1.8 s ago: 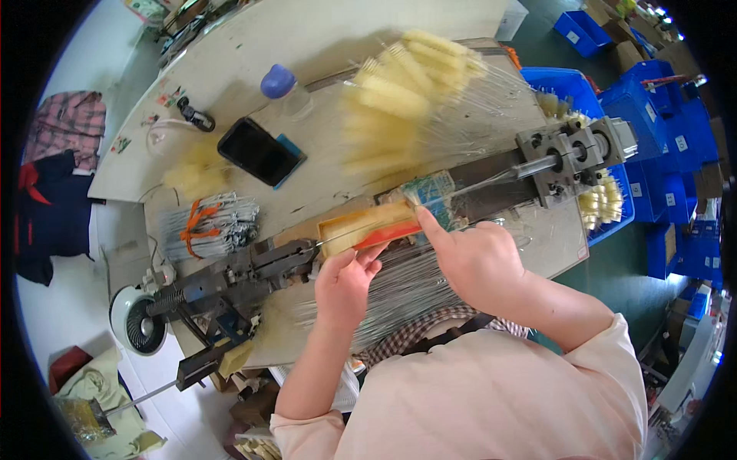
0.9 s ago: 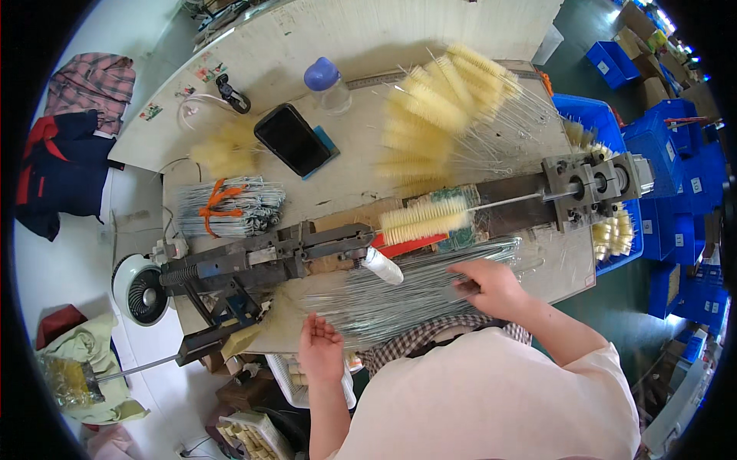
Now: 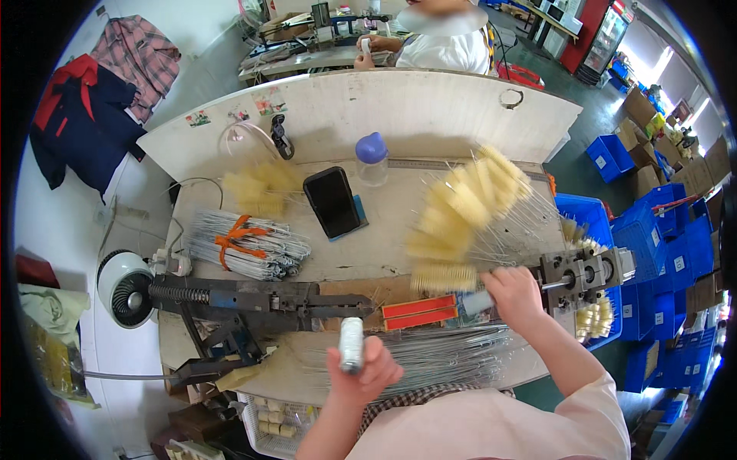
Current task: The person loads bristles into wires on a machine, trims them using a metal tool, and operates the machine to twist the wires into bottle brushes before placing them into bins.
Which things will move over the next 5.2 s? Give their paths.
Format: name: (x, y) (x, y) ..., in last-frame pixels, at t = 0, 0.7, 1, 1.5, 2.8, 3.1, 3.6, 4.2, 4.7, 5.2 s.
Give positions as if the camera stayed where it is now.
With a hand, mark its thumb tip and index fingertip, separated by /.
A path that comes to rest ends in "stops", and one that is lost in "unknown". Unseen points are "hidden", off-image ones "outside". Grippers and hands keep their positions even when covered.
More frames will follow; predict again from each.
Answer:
flat metal blade tool: (477, 302) (475, 317) (480, 317) (479, 317) (473, 304) (482, 296) (505, 340) (495, 338) (495, 339) (512, 340)
yellow bottle brush: (443, 277) (431, 265) stops
white wrapped lever handle: (351, 344) (380, 334) stops
left hand: (329, 354)/(367, 362) (379, 370)/(383, 364) (406, 355)/(417, 350) (379, 351)/(385, 366) (414, 352)/(419, 341) (284, 380)/(294, 364) (220, 384)/(232, 364) (203, 396)/(211, 398) (273, 380)/(280, 374) (377, 367)/(383, 359)
right hand: (491, 293)/(483, 276) (485, 310)/(475, 293) (487, 308)/(478, 292) (489, 310)/(479, 293) (488, 302)/(476, 284) (493, 295)/(480, 278) (507, 348)/(504, 336) (498, 347)/(500, 333) (497, 348)/(500, 334) (508, 344)/(508, 337)

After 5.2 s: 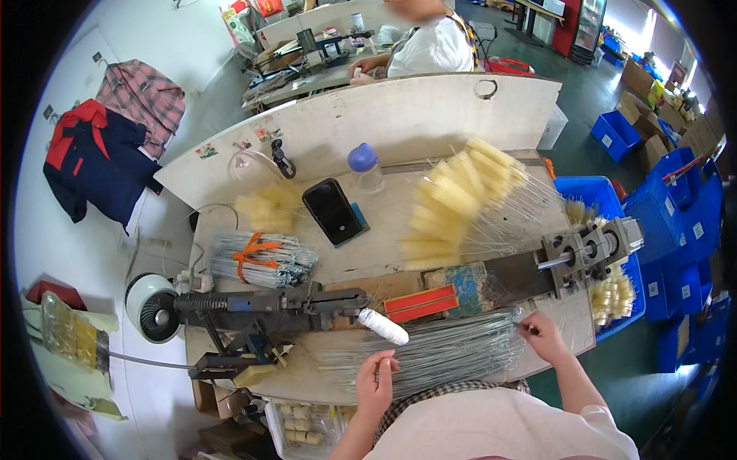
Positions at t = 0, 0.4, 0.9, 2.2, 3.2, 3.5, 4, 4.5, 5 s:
flat metal blade tool: (526, 329) (584, 282) (586, 292) (486, 305) (544, 301) (575, 293) (582, 293) (566, 298) (535, 286)
folded brush wire: hidden hidden hidden (412, 305) (458, 333) (441, 289) (437, 290) (513, 275) (500, 276)
left hand: (387, 362)/(392, 354) (403, 358)/(403, 338) (114, 442)/(146, 419) (405, 342)/(414, 342) (456, 341)/(452, 337) (422, 308)/(418, 308) (431, 301)/(424, 304) (458, 295)/(454, 296) (460, 286)/(442, 273)
right hand: (522, 334)/(522, 326) (570, 286)/(569, 288) (565, 295)/(565, 296) (486, 302)/(482, 278) (535, 288)/(519, 284) (572, 276)/(549, 267) (577, 277)/(560, 269) (547, 289)/(545, 278) (534, 285)/(541, 264)

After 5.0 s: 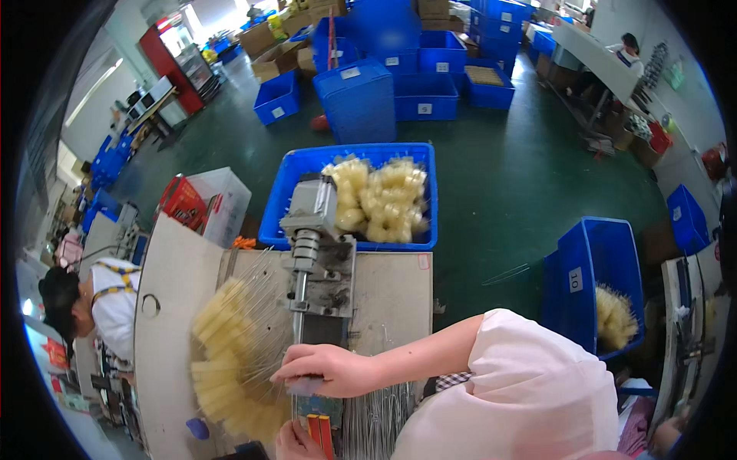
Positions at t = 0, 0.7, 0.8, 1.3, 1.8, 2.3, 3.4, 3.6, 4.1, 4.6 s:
flat metal blade tool: (303, 385) (334, 392) (338, 414) (323, 368) (323, 361) (307, 385) (315, 399) (337, 437) outside outside
folded brush wire: (294, 400) (301, 437) (306, 444) (314, 441) (318, 439) (299, 417) (302, 442) outside (295, 454) (294, 456)
left hand: (298, 429)/(289, 430) (333, 459)/outside (336, 457)/(330, 458) outside outside outside outside outside outside outside/(321, 458)
right hand: (302, 384)/(281, 375) (315, 386)/(294, 384) (317, 402)/(294, 404) (322, 353)/(288, 357) (324, 344)/(294, 349) (312, 368)/(296, 362) (316, 384)/(307, 387) (325, 421)/(307, 431) (312, 459)/outside outside

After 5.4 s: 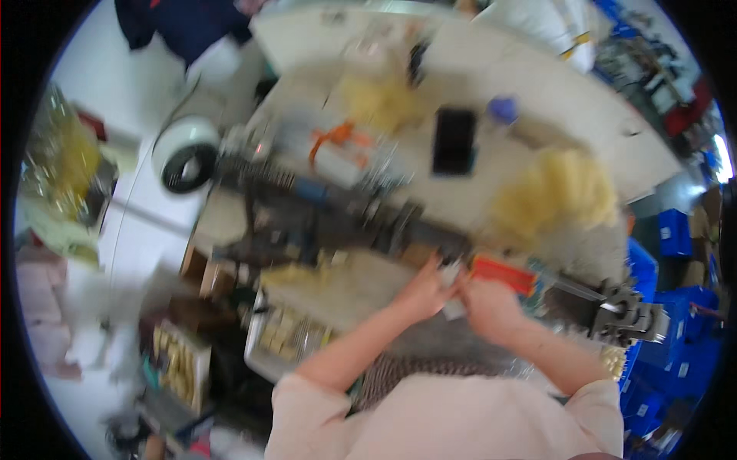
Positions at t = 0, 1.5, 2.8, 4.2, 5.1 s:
flat metal blade tool: (454, 307) (598, 297) (589, 271) (427, 348) (548, 274)
bunch of yellow bristles: hidden (490, 298) (489, 265) (494, 257) (507, 255)
red and orange guide tray: (503, 276) (564, 278) (518, 268) (521, 254) (527, 247)
left hand: (456, 284)/(449, 263) (482, 310)/(478, 321) (459, 244)/(500, 255) (494, 269)/(511, 231) (480, 228)/(526, 240)
right hand: (469, 302)/(464, 277) (581, 296)/(581, 276) (574, 274)/(572, 258) (444, 345)/(426, 343) (559, 308)/(547, 295)

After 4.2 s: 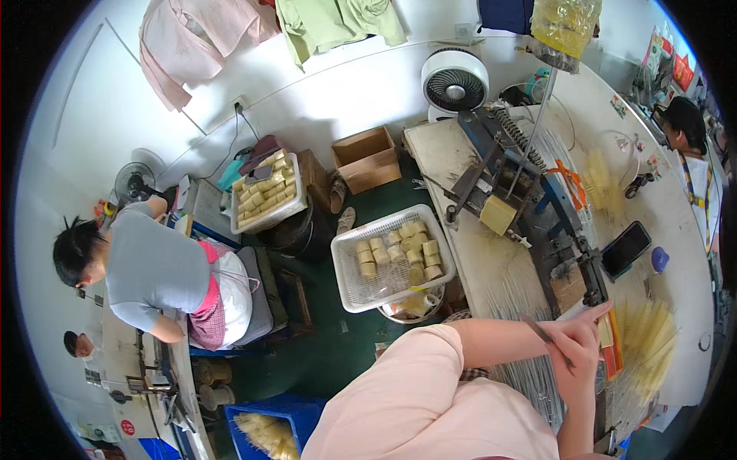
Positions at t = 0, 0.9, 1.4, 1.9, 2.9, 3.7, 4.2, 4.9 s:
flat metal blade tool: (546, 338) (602, 386) (585, 349) (612, 351) (601, 352) (605, 362) (578, 346) (611, 342)
bunch of yellow bristles: (605, 331) (604, 343) (599, 334) (599, 338) (597, 340) (596, 347) stops
red and orange guide tray: (614, 347) (612, 352) (603, 354) (593, 357) (596, 339) (595, 346) stops
left hand: (606, 332)/(620, 329) (610, 309)/(617, 347) (597, 298)/(606, 341) stops
right hand: (554, 347)/(553, 332) (587, 416)/(588, 400) (589, 384)/(598, 366) (608, 371)/(617, 360) (602, 377)/(606, 367) (606, 392)/(610, 383) (589, 379)/(595, 364) (611, 375)/(617, 367)

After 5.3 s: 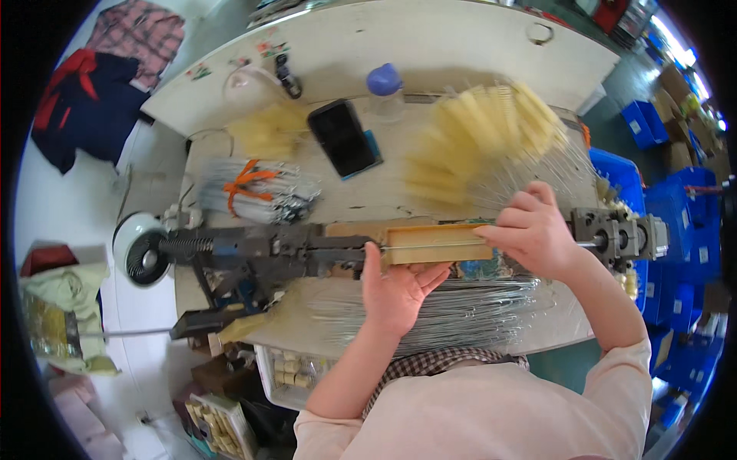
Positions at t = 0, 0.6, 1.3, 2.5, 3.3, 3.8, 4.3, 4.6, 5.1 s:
flat metal blade tool: (472, 239) (422, 247) (445, 235) (477, 241) (503, 267) (502, 313) (415, 276) (518, 265) (506, 217)
folded brush wire: (470, 244) (470, 244) (470, 244) (470, 244) (470, 244) (470, 244) (470, 244) (497, 240) (480, 198)
bunch of yellow bristles: (438, 245) (415, 251) (439, 247) (448, 245) (455, 248) (471, 245) (471, 245) (463, 245) (434, 199)
red and orange guide tray: (438, 236) (431, 233) (440, 239) (436, 239) (436, 264) stops
white wrapped lever handle: hidden hidden hidden hidden (429, 282) (429, 282) (429, 282) (416, 299) (379, 291)
left hand: (363, 244)/(422, 232) (369, 240)/(433, 227) (365, 244)/(425, 234) (369, 247)/(418, 233) (407, 260)/(423, 253) (335, 311)/(353, 304) (371, 294)/(393, 293) (431, 293)/(451, 304) (405, 300)/(410, 293)
right hand: (500, 246)/(489, 239) (467, 259)/(453, 252) (489, 244)/(480, 234) (500, 297)/(491, 253) (513, 299)/(521, 269) (493, 310)/(489, 301) (430, 286)/(424, 285) (535, 255)/(523, 232) (511, 206)/(494, 187)

